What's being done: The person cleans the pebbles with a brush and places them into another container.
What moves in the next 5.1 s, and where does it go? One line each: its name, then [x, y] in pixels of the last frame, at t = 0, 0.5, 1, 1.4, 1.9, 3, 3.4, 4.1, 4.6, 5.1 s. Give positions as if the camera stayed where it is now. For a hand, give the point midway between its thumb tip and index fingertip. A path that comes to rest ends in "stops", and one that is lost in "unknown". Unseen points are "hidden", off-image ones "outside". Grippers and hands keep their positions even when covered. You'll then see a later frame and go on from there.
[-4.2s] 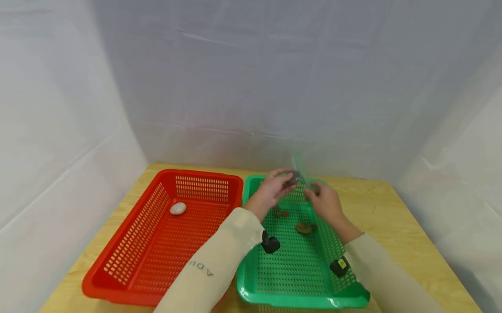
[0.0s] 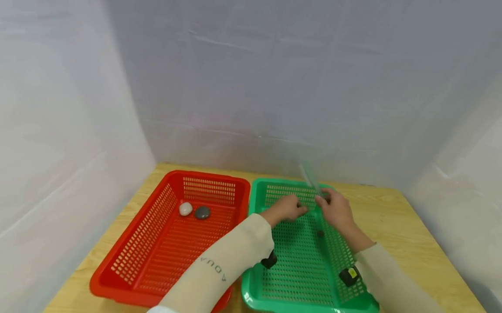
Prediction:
pale green brush: [311, 179] [306, 181] [298, 185] [294, 187] [287, 191] [301, 187] [292, 188] [296, 190] [287, 190] [294, 188]
brown pebble: [302, 209] [290, 193] [286, 192] [283, 191] [278, 195] [281, 191] [281, 192] [281, 190] [278, 195] [281, 192]
left hand: [294, 212] [282, 188] [278, 187] [277, 185] [273, 185] [273, 186] [273, 187] [271, 184] [273, 185] [275, 184]
right hand: [309, 192] [306, 195] [298, 198] [295, 198] [290, 203] [298, 199] [291, 200] [295, 200] [288, 202] [292, 201]

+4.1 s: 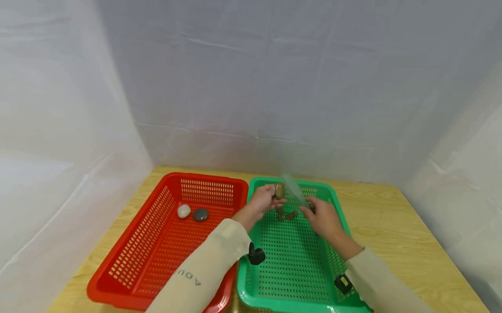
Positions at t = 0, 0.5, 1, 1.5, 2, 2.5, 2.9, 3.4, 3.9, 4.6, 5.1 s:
left hand: [269, 184] [272, 186] [274, 184] [270, 182] [272, 183] [277, 183] [280, 188] [277, 188] [274, 184] stops

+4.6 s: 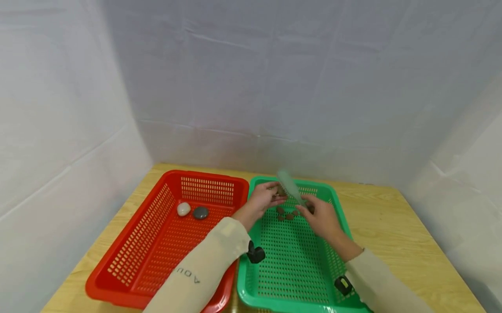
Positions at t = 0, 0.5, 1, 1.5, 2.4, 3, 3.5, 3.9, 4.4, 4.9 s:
pale green brush: [290, 187] [290, 190] [297, 186] [287, 189] [300, 185] [287, 190] [299, 188] [290, 189] [290, 190] [296, 187]

